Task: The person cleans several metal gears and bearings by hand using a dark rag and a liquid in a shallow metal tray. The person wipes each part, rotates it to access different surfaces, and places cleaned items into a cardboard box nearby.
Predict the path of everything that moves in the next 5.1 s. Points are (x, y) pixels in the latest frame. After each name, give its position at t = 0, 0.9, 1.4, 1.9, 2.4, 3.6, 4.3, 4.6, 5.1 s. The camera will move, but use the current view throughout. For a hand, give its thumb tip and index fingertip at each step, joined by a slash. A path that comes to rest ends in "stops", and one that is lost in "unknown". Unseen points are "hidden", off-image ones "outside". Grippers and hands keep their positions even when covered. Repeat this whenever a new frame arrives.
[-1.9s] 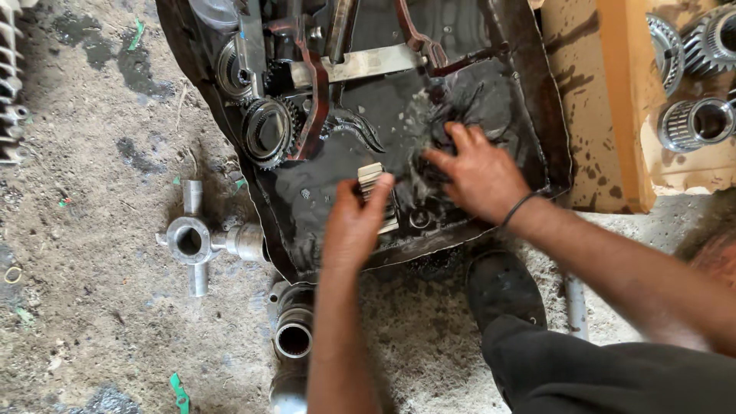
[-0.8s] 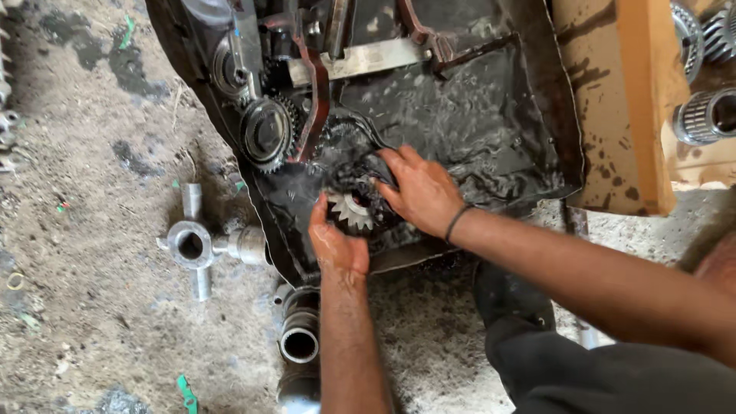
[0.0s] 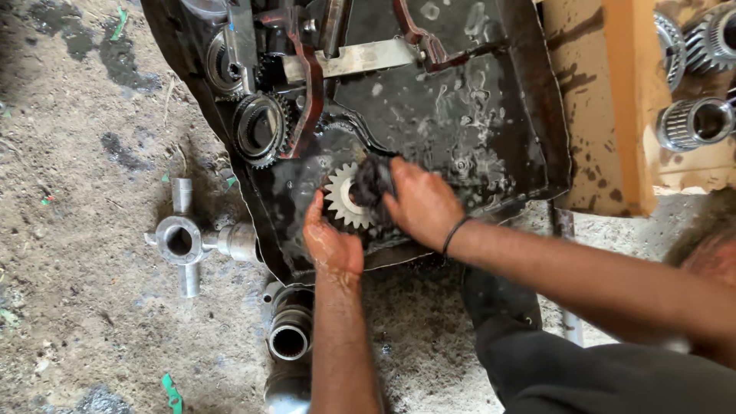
small steel spur gear: (352, 195) (354, 199) (354, 205) (359, 190) (359, 199) (369, 182) (361, 181) (353, 181) (338, 194)
dark wet rag: (375, 186) (452, 105) (348, 194) (361, 227) (379, 188) (433, 139) (463, 125) (465, 132) (352, 206)
left hand: (320, 196)/(333, 178) (313, 197)/(332, 182) (316, 193)/(332, 180) (308, 198)/(330, 186) (306, 205)/(338, 189) (392, 176)/(354, 156) (365, 178)/(361, 153) (356, 170)/(331, 174) (309, 192)/(324, 180)
right hand: (387, 196)/(398, 170) (464, 137)/(451, 92) (351, 211)/(340, 185) (387, 242)/(351, 237) (397, 221)/(378, 190) (429, 127)/(437, 97) (461, 166)/(459, 124) (455, 166)/(449, 136) (363, 239)/(352, 216)

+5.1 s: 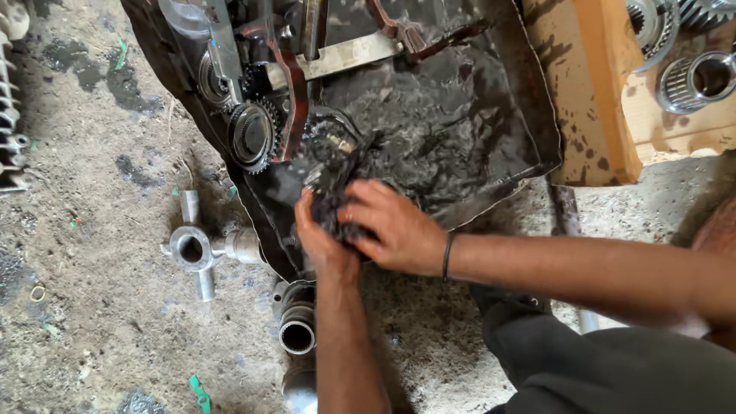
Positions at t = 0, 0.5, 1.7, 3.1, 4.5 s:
small steel spur gear: (330, 195) (332, 202) (351, 194) (348, 186) (339, 183)
dark wet rag: (340, 205) (349, 173) (445, 118) (428, 141) (409, 168)
left hand: (302, 195)/(316, 182) (295, 208)/(311, 186) (335, 181)/(329, 165) (370, 201)/(329, 167) (361, 197)/(321, 196)
right hand: (353, 237)/(340, 215) (355, 186)/(351, 167) (433, 149)/(426, 99) (420, 157)/(416, 127) (407, 183)/(389, 164)

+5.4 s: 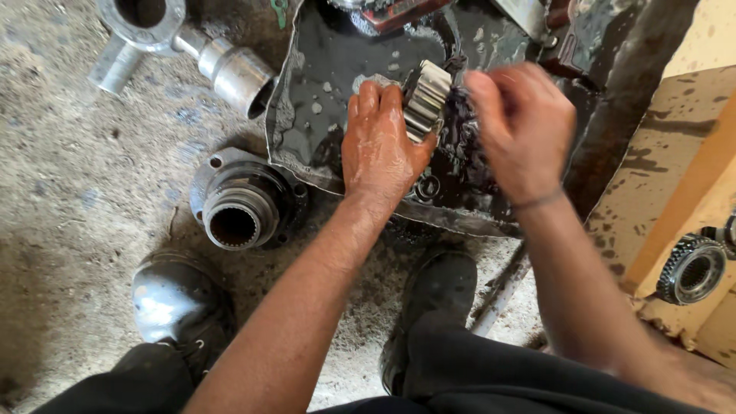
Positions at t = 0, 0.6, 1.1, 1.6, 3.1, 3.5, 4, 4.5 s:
small steel spur gear: (425, 101) (436, 117) (431, 119) (423, 122) (438, 119) (427, 118) (433, 108) (440, 125)
dark wet rag: (463, 132) (510, 133) (509, 132) (458, 106) (516, 144) (447, 137) (449, 129) (535, 139)
left hand: (430, 134)/(398, 101) (463, 142)/(413, 111) (457, 136)/(403, 128) (426, 143)/(403, 118) (437, 88)/(439, 123) (379, 74)/(418, 110) (391, 76)/(417, 105) (442, 87)/(446, 119)
right hand: (466, 72)/(480, 80) (482, 167)/(501, 114) (513, 150)/(513, 121) (444, 132)/(455, 102) (498, 158)/(507, 126) (443, 178)/(448, 133) (440, 160)/(441, 122) (514, 147)/(549, 108)

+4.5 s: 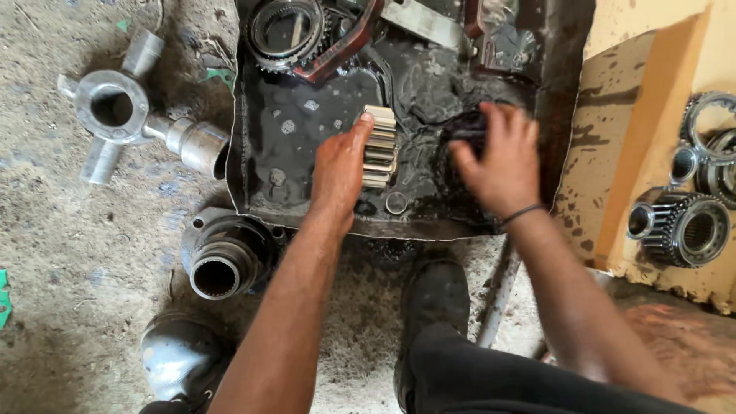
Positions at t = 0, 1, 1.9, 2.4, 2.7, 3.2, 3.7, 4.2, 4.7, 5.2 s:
small steel spur gear: (378, 147) (369, 122) hidden hidden (374, 133) (372, 133) (370, 123) (372, 127) stops
dark wet rag: (469, 138) (363, 154) (365, 131) (399, 144) (453, 136) (456, 140) (395, 135) (368, 127) (471, 125) (453, 154)
left hand: (367, 117)/(386, 140) (310, 112)/(362, 133) (350, 135)/(353, 126) (364, 136)/(373, 126) (353, 128)/(365, 130) (349, 124)/(363, 129) (350, 132)/(358, 125) (351, 134)/(363, 131) (354, 123)/(363, 127) (351, 123)/(369, 134)
right hand: (456, 148)/(475, 107) (386, 186)/(373, 144) (375, 171)/(372, 128) (409, 169)/(404, 131) (450, 151)/(473, 112) (444, 162)/(442, 130) (383, 152)/(382, 130) (373, 167)/(360, 135) (438, 151)/(474, 101) (436, 153)/(444, 124)

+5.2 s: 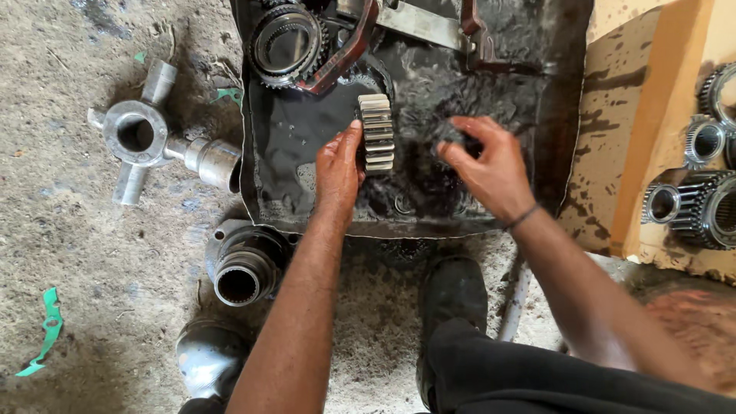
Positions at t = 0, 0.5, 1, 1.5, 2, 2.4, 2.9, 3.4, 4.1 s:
small steel spur gear: (376, 133) (376, 134) (371, 132) (381, 136) (385, 144) (388, 144) (368, 129) (371, 140) (363, 130)
dark wet rag: (454, 149) (417, 143) (408, 159) (465, 127) (485, 129) (497, 137) (412, 145) (433, 131) (462, 119)
left hand: (354, 127)/(372, 136) (356, 121)/(374, 133) (354, 117)/(373, 134) (357, 118)/(372, 144) (394, 129)/(390, 144) (367, 110)/(375, 142) (332, 125)/(361, 129) (349, 125)/(369, 153) (347, 131)/(369, 149)
right hand: (437, 150)/(444, 120) (409, 152)/(409, 128) (396, 158)/(396, 133) (450, 141)/(473, 104) (454, 175)/(462, 132) (468, 168)/(465, 140) (391, 174)/(385, 154) (400, 153)/(400, 135) (380, 153)/(377, 142)

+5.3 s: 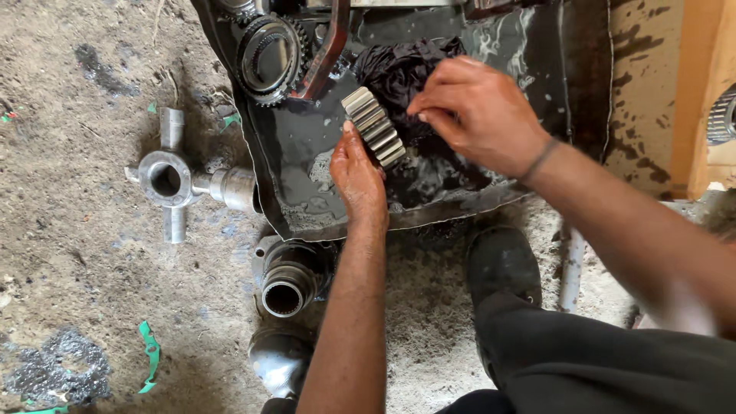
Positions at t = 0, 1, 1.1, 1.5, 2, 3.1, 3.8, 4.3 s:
small steel spur gear: (374, 127) (377, 126) (375, 127) (375, 126) (375, 124) (358, 128) (344, 109) (283, 134)
dark wet rag: (405, 78) (405, 78) (405, 78) (405, 78) (422, 81) (499, 86) (462, 59) (519, 103)
left hand: (347, 126)/(374, 133) (350, 127)/(374, 138) (349, 127)/(376, 135) (347, 123)/(375, 134) (339, 120)/(374, 136) (337, 136)/(338, 128) (348, 130)/(319, 100) (296, 154)/(272, 126)
right hand: (420, 115)/(417, 113) (394, 133)/(395, 127) (410, 135)/(407, 130) (413, 137)/(415, 132) (452, 93)/(441, 76) (506, 60)/(498, 66) (461, 17)/(466, 18) (431, 180)/(417, 159)

